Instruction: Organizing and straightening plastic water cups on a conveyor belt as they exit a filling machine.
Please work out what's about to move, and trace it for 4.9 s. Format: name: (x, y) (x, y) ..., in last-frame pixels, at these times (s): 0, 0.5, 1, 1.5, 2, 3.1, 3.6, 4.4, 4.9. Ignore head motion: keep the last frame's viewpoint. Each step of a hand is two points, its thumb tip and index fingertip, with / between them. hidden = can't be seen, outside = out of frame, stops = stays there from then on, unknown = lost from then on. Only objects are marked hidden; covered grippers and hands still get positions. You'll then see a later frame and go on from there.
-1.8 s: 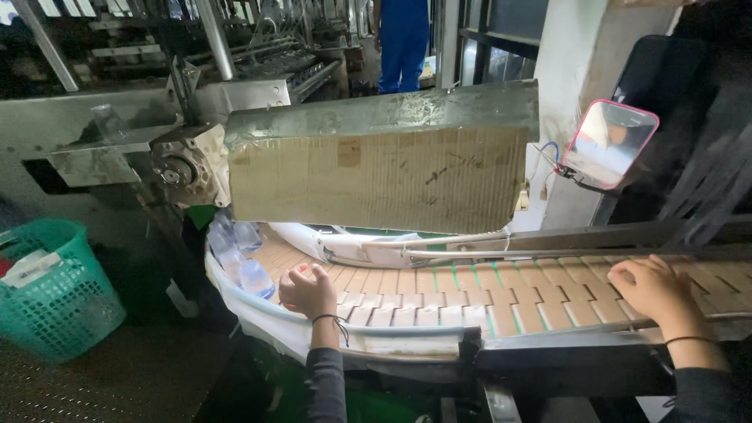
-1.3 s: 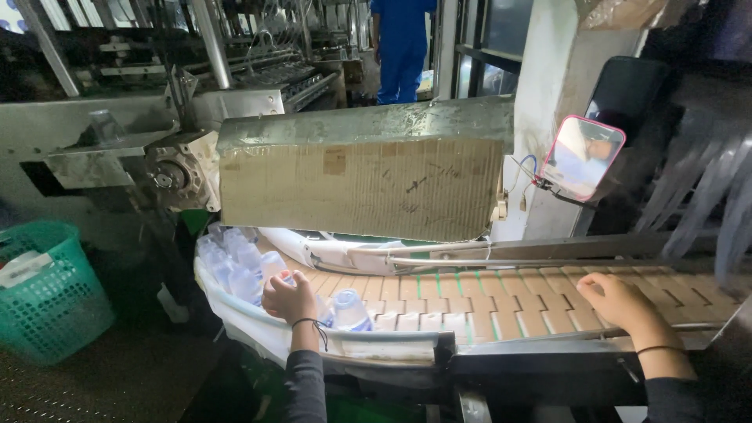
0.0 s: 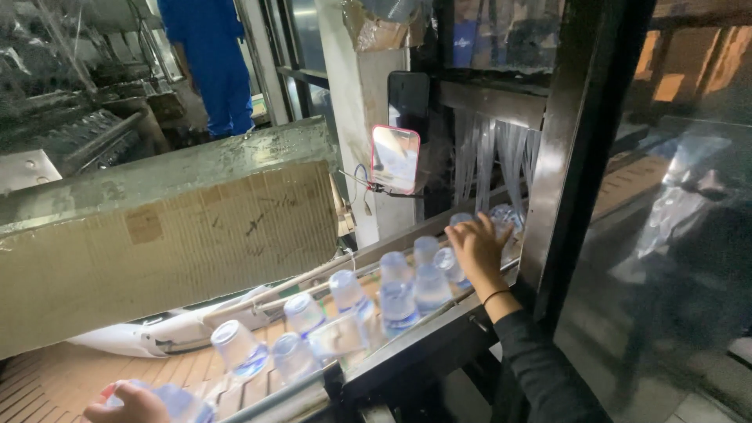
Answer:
left hand: (121, 380)/(118, 384) (123, 380)/(126, 385) (124, 382)/(128, 385) (125, 382)/(128, 385) (125, 384)/(126, 385) (128, 382)/(128, 383) (136, 376)/(137, 378) stops
right hand: (446, 232)/(450, 235) (454, 231)/(448, 244) (468, 226)/(457, 242) (459, 229)/(451, 246) (459, 228)/(449, 246) (463, 227)/(455, 242) (471, 225)/(460, 241) (463, 230)/(453, 244) (459, 231)/(452, 242)

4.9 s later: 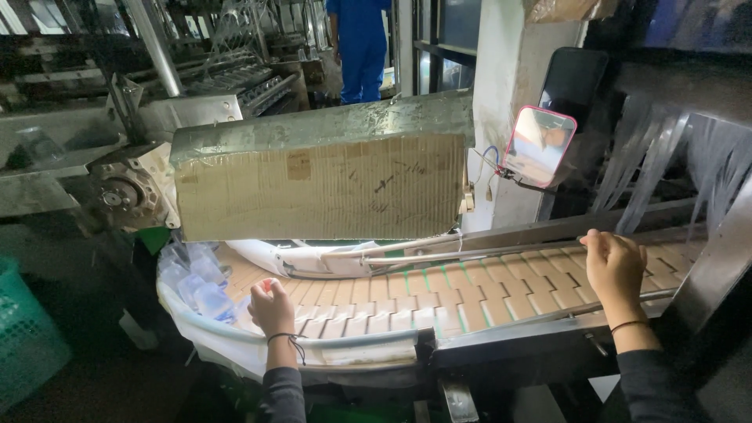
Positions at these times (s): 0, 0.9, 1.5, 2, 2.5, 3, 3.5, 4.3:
right hand: (595, 234)/(581, 245) (596, 235)/(583, 243) (623, 233)/(605, 243) (621, 239)/(612, 243) (605, 239)/(592, 247) (604, 239)/(589, 252) stops

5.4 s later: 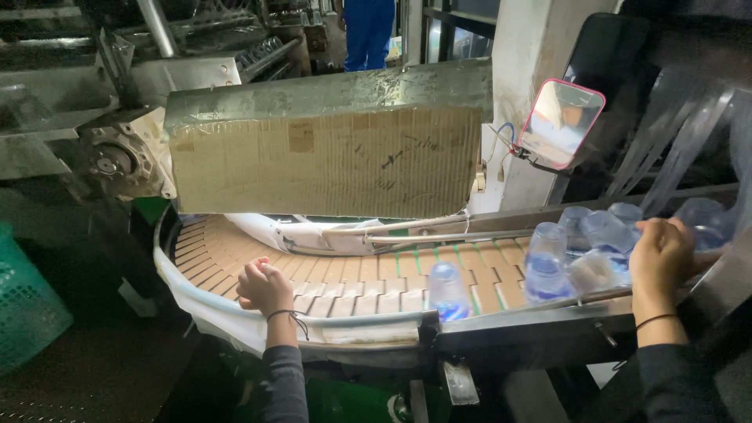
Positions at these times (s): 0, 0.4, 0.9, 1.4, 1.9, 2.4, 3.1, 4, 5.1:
left hand: (262, 266)/(268, 265) (267, 261)/(265, 264) (266, 260)/(258, 261) (260, 260)/(254, 263) (258, 261)/(255, 264) (257, 261)/(256, 266) (274, 259)/(272, 264) (276, 261)/(271, 265) (270, 262)/(266, 264)
right hand: (656, 226)/(637, 229) (643, 224)/(619, 228) (634, 224)/(607, 234) (625, 222)/(595, 238) (626, 222)/(595, 236) (654, 226)/(627, 229) (619, 217)/(605, 222) (598, 224)/(592, 228) (588, 228)/(578, 238)

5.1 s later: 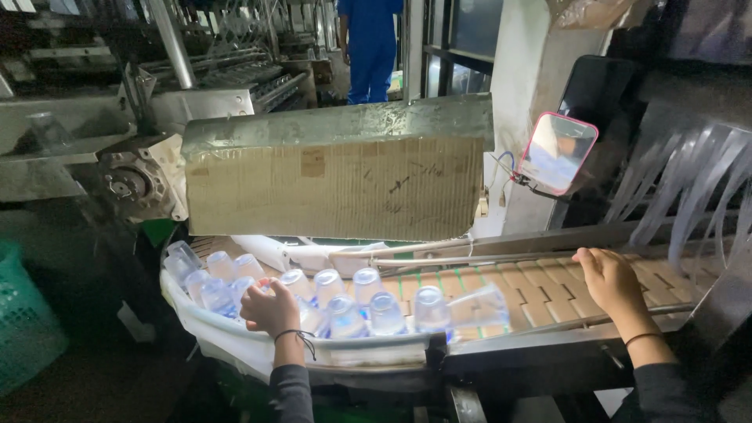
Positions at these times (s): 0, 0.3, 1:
left hand: (272, 284)/(268, 285) (268, 285)/(266, 287) (292, 277)/(289, 278)
right hand: (583, 250)/(575, 261) (579, 253)/(570, 260) (612, 247)/(594, 262)

